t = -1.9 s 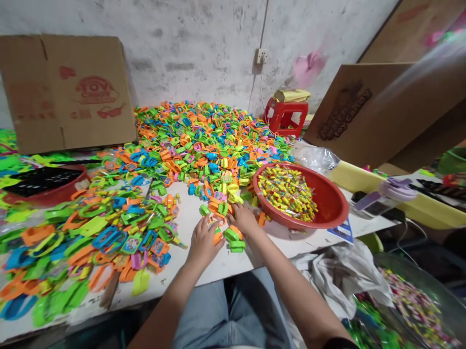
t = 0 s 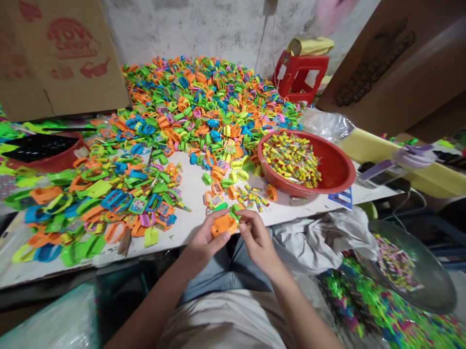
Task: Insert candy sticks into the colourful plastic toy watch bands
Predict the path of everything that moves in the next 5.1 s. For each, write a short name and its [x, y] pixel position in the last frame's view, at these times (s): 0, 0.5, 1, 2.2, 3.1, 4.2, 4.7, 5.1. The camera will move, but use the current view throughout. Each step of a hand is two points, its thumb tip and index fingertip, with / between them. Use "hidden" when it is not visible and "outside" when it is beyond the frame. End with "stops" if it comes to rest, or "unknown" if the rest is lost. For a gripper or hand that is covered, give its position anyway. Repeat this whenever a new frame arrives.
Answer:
orange toy watch band: [224, 225] [226, 228] [230, 237] [221, 226] [217, 228] [67, 177] hidden hidden
left hand: [229, 229]/[227, 211] [229, 232]/[233, 239] [227, 232]/[226, 248] [228, 237]/[219, 215] [225, 236]/[223, 218] [82, 174]/[73, 169] [209, 208]/[210, 199] [210, 198]/[210, 189]
right hand: [242, 223]/[235, 217] [232, 231]/[235, 240] [231, 232]/[232, 243] [249, 219]/[242, 217] [243, 233]/[232, 227] [234, 229]/[233, 218] [251, 218]/[247, 209] [242, 198]/[242, 191]

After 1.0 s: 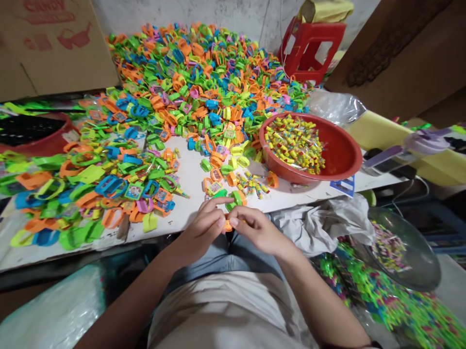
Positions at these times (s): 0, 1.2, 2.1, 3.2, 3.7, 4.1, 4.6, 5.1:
orange toy watch band: [228, 224] [219, 213] [215, 215] [51, 161] hidden hidden hidden hidden
yellow-capped candy stick: hidden [245, 211] [233, 215] hidden hidden hidden hidden hidden
yellow-capped candy stick: hidden hidden hidden hidden hidden hidden [235, 193] [222, 193]
left hand: [225, 219]/[224, 235] [226, 223]/[217, 201] [223, 222]/[221, 204] [67, 158]/[57, 152] [207, 195]/[208, 185] [208, 185]/[208, 175] [201, 186]/[207, 175] [204, 184]/[199, 176]
right hand: [229, 219]/[230, 230] [249, 205]/[241, 204] [242, 220]/[230, 214] [233, 215]/[232, 204] [250, 205]/[246, 196] [241, 185]/[241, 178] [238, 195]/[234, 192] [222, 194]/[221, 194]

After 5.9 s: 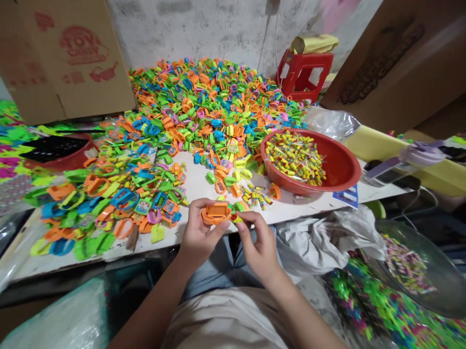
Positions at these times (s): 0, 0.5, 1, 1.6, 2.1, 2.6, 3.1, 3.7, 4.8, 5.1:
orange toy watch band: [216, 213] [220, 219] [221, 222] [221, 217] [221, 222] [222, 223] [223, 232] [226, 234] [84, 177] [95, 182]
yellow-capped candy stick: [237, 219] [239, 223] [234, 228] [240, 222] [237, 223] [237, 228] [236, 234] [236, 239] hidden hidden
left hand: [227, 221]/[212, 206] [227, 228]/[226, 228] [228, 223]/[223, 226] [227, 223]/[226, 226] [227, 228]/[227, 230] [230, 228]/[230, 231] [228, 229]/[227, 236] [224, 231]/[222, 241] [101, 179]/[90, 171] [136, 195]/[135, 184]
right hand: [241, 223]/[236, 218] [244, 228]/[238, 226] [231, 228]/[235, 226] [242, 225]/[239, 216] [234, 231]/[235, 224] [235, 229]/[238, 231] [232, 236]/[236, 234] [226, 243]/[234, 243] [245, 203]/[246, 204] [249, 200]/[252, 203]

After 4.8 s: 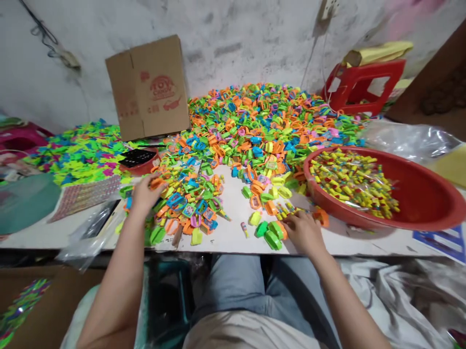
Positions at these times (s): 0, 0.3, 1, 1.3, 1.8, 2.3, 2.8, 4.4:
yellow toy watch band: [255, 218] [255, 218] [258, 218] [256, 229] [256, 238] [252, 246] [171, 195] [174, 193]
yellow-capped candy stick: hidden hidden [276, 233] [272, 241] [274, 242] [269, 254] [179, 188] hidden
left hand: [165, 182]/[159, 176] [189, 199]/[189, 189] [260, 225]/[255, 221] [257, 233]/[253, 218] [266, 251]/[253, 218] [260, 250]/[259, 236] [177, 190]/[165, 178] [253, 223]/[260, 219]
right hand: [284, 222]/[284, 223] [288, 220]/[292, 224] [276, 237]/[274, 234] [274, 243]/[270, 237] [280, 245]/[275, 245] [262, 255]/[268, 253] [283, 237]/[285, 224] [287, 230]/[288, 223]

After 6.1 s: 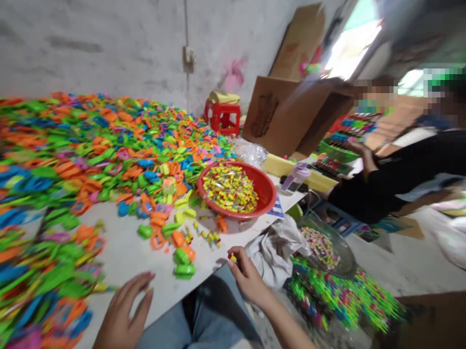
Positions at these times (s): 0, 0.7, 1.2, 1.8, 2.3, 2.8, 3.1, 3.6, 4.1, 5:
yellow-capped candy stick: [233, 258] [191, 284] [196, 288] [197, 303] [198, 316] [197, 313] [197, 315] [197, 330] [199, 335] [192, 339]
orange toy watch band: hidden [160, 240] [172, 286] [180, 307] [180, 328] [180, 332] [177, 338] outside outside outside
right hand: [230, 260]/[229, 255] [191, 287]/[187, 286] [185, 302]/[188, 276] [188, 315]/[180, 311] [184, 335]/[194, 337] [185, 328]/[194, 329] [181, 329]/[185, 334] outside outside outside

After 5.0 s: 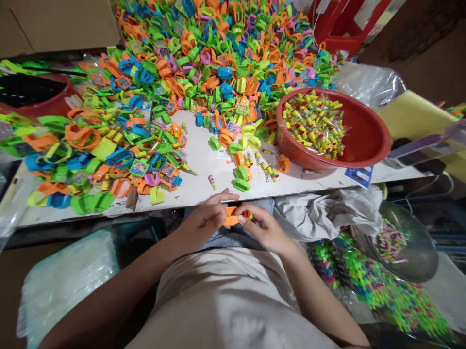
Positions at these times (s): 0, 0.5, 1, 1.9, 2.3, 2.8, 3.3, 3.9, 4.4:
yellow-capped candy stick: [248, 215] [248, 213] [250, 215] [247, 215] [246, 221] [248, 217] [251, 222] [237, 203] [233, 205]
orange toy watch band: [231, 217] [230, 214] [231, 217] [231, 215] [228, 207] [230, 213] [229, 212] [216, 207] [212, 207]
left hand: [229, 217]/[226, 228] [228, 212]/[231, 224] [229, 218]/[229, 228] [231, 216]/[230, 229] [232, 213]/[227, 201] [235, 202]/[238, 200] [228, 206]/[238, 202] [234, 221]/[225, 198] [230, 212]/[221, 191]
right hand: [237, 216]/[234, 220] [233, 216]/[231, 219] [234, 219]/[234, 222] [235, 217]/[234, 223] [236, 223]/[228, 224] [230, 218]/[230, 223] [228, 219]/[229, 225] [242, 208]/[237, 203] [232, 213]/[228, 205]

